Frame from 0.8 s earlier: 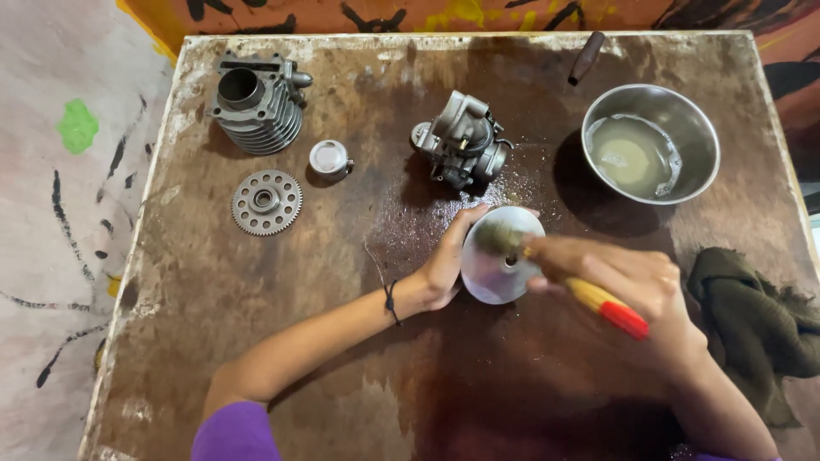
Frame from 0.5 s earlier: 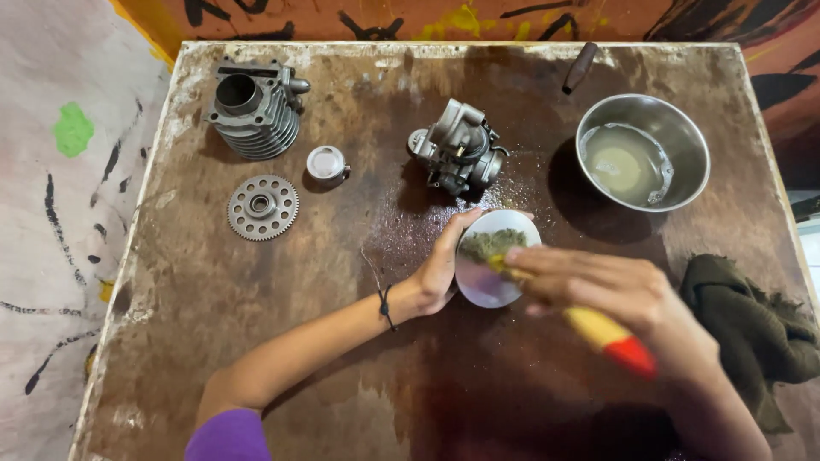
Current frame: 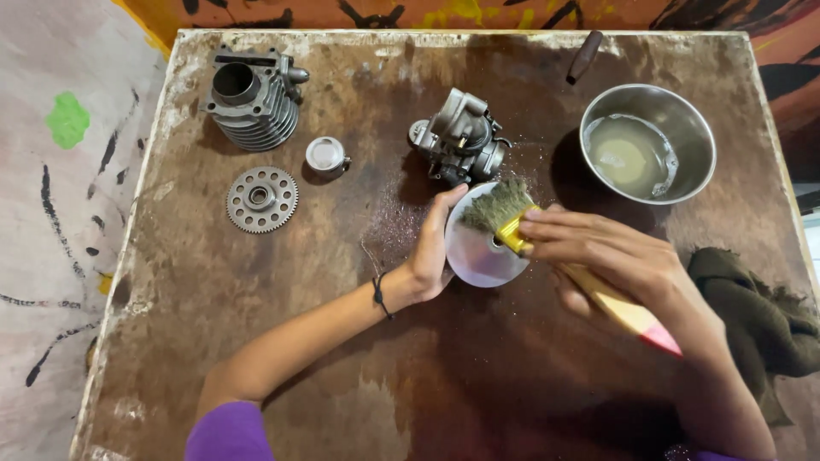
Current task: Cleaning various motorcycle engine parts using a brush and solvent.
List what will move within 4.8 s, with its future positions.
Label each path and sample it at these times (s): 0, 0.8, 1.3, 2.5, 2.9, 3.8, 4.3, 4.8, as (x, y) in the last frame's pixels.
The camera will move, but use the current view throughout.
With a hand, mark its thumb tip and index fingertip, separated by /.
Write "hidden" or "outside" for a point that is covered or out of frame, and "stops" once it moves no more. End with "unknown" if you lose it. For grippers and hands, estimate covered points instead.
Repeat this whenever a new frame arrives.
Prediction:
yellow paintbrush with red tip: (564, 266) (555, 275) (549, 292) (552, 282) (554, 287) (565, 256) (558, 285) (573, 264)
left hand: (452, 191)/(498, 196) (452, 193)/(492, 195) (454, 182)/(512, 188) (453, 184)/(509, 190) (455, 184)/(515, 188) (453, 191)/(500, 191) (460, 190)/(517, 195) (457, 185)/(515, 192)
right hand: (557, 279)/(531, 256) (541, 285)/(515, 252) (532, 304)/(503, 279) (544, 294)/(518, 276) (545, 297)/(516, 281) (553, 268)/(530, 251) (549, 292)/(522, 280) (562, 296)/(538, 283)

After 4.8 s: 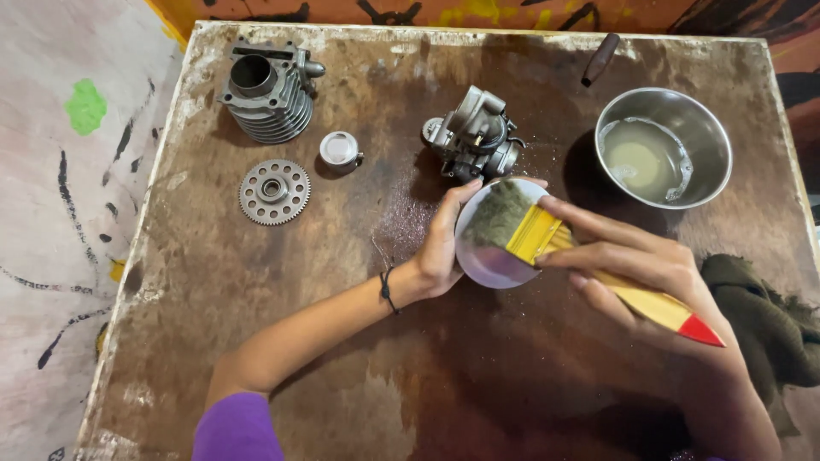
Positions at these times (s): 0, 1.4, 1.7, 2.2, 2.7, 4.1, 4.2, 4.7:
silver conical pulley disc: (507, 233) (506, 238) (506, 231) (504, 229) (508, 229) (500, 223) (499, 221) (490, 215)
yellow paintbrush with red tip: (589, 265) (615, 252) (603, 291) (615, 292) (628, 295) (648, 296) (636, 282) (609, 304)
left hand: (473, 183)/(530, 192) (470, 186)/(520, 186) (471, 181)/(529, 189) (470, 179)/(529, 183) (471, 179)/(530, 185) (459, 170)/(526, 175) (457, 170)/(522, 172) (445, 163)/(509, 162)
right hand: (578, 296)/(553, 282) (601, 265)/(575, 248) (590, 302)/(560, 291) (605, 300)/(574, 292) (611, 307)/(578, 292) (629, 305)/(594, 291) (616, 296)/(588, 282) (595, 285)/(581, 268)

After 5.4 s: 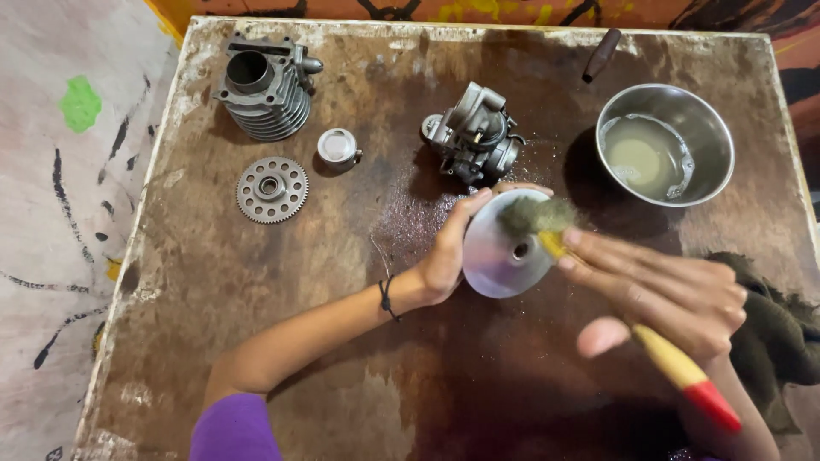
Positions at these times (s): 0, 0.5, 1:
silver conical pulley disc: (510, 243) (501, 220) (501, 219)
yellow paintbrush with red tip: (615, 307) (639, 304) (623, 318)
left hand: (480, 189)/(533, 193) (458, 170)/(524, 169) (455, 169)/(522, 164)
right hand: (581, 335)/(574, 254) (578, 304)/(581, 256) (546, 299)/(547, 260)

